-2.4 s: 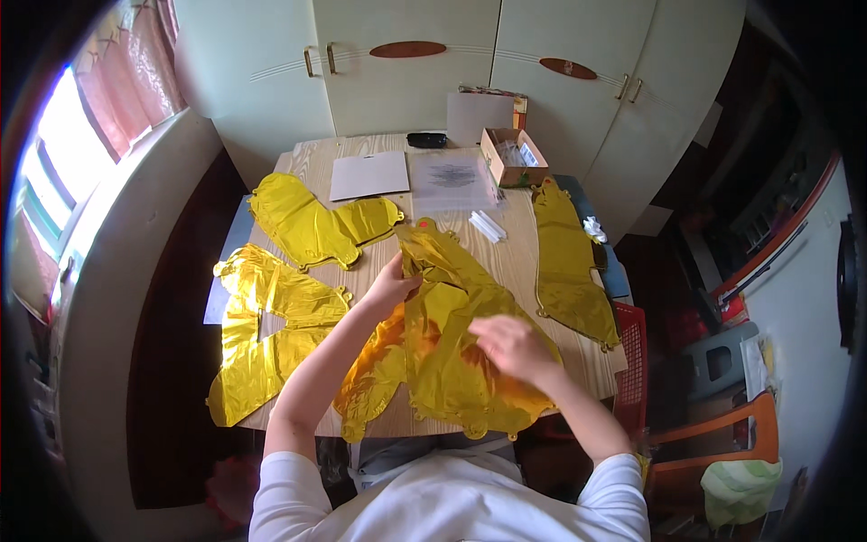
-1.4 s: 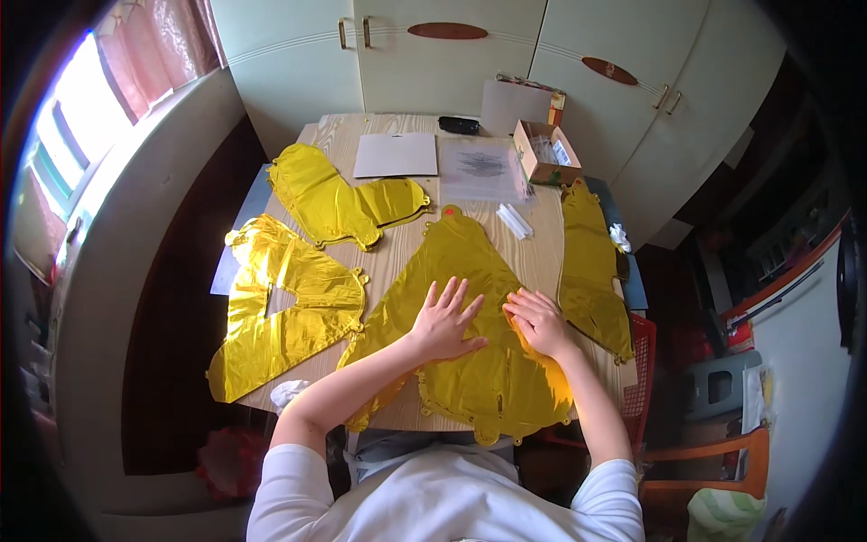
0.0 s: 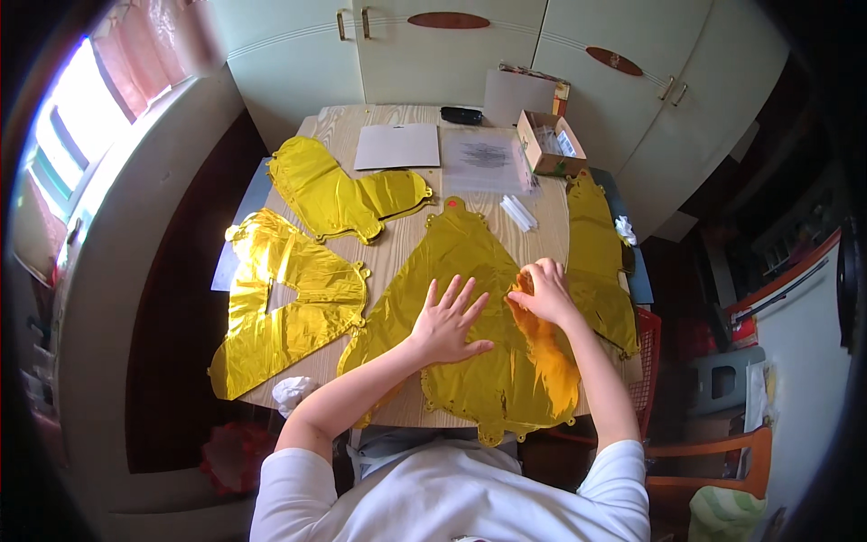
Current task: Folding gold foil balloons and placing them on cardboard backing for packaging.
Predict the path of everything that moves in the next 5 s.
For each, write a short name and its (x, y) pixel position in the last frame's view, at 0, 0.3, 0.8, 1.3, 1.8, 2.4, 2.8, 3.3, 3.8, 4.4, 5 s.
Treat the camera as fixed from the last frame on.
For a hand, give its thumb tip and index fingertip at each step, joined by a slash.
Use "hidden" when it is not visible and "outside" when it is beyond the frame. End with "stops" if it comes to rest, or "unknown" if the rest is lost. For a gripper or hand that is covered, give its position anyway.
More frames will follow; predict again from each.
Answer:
right hand: (512, 296)/(526, 271) (513, 293)/(526, 283) (517, 305)/(519, 300) (504, 320)/(495, 299) (495, 332)/(485, 282) (496, 335)/(487, 266) (495, 338)/(494, 260) (505, 366)/(501, 335) (567, 409)/(585, 384) (542, 417)/(548, 419) (461, 425)/(460, 417)

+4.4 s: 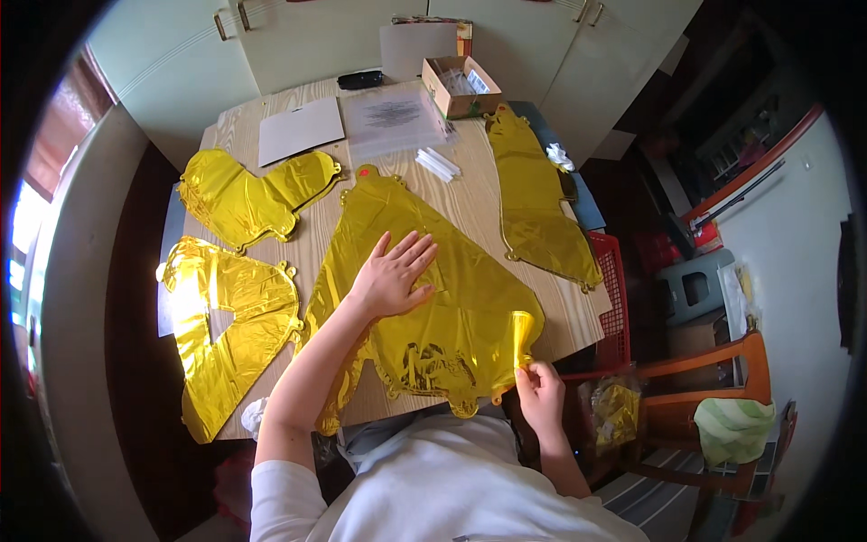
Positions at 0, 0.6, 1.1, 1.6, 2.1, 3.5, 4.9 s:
right hand: (515, 372)/(522, 372) (432, 402)/(428, 394) (424, 409)/(418, 400) (420, 411)/(411, 397) (468, 353)/(460, 328) (453, 394)/(450, 308) (446, 403)/(449, 398)

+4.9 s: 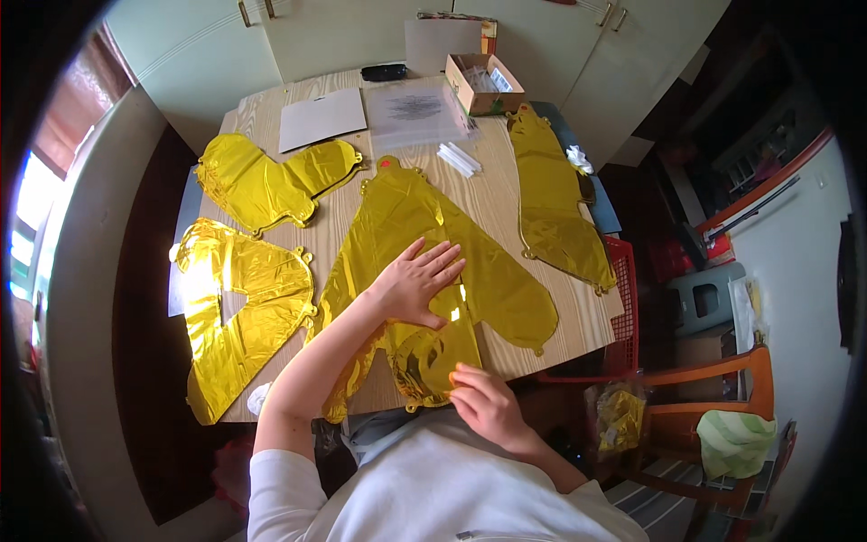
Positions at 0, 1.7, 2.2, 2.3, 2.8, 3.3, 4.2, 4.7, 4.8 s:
large gold foil balloon: (420, 291) (420, 292) (423, 288) (421, 287) (415, 284) (410, 282) stops
right hand: (455, 397)/(458, 392) (492, 401)/(477, 377) (483, 341)/(480, 305) (482, 343)/(478, 306) (481, 344)/(478, 308) (426, 208)/(431, 197) (403, 169)/(396, 158) (395, 177)/(388, 164) (395, 177)/(389, 166)

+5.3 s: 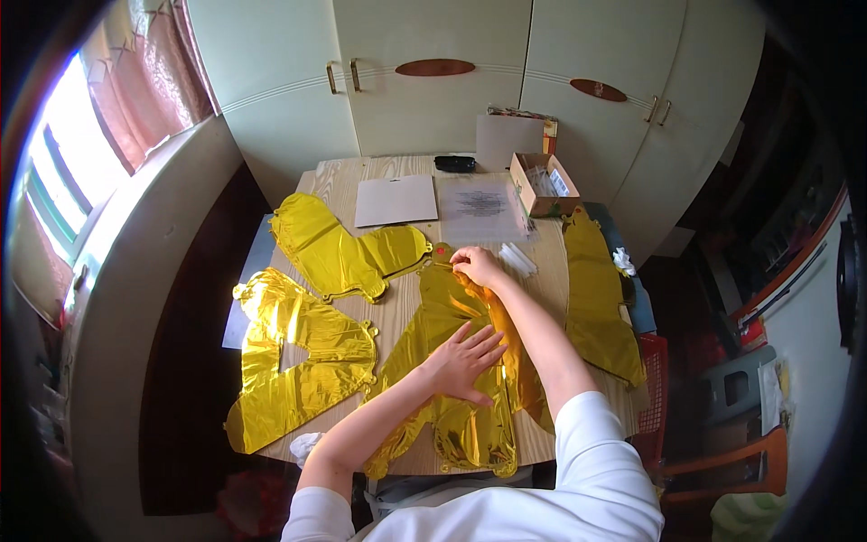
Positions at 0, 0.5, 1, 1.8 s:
right hand: (453, 267)/(452, 261) (460, 254)/(460, 247) (461, 280)/(456, 257) (560, 407)/(581, 395)

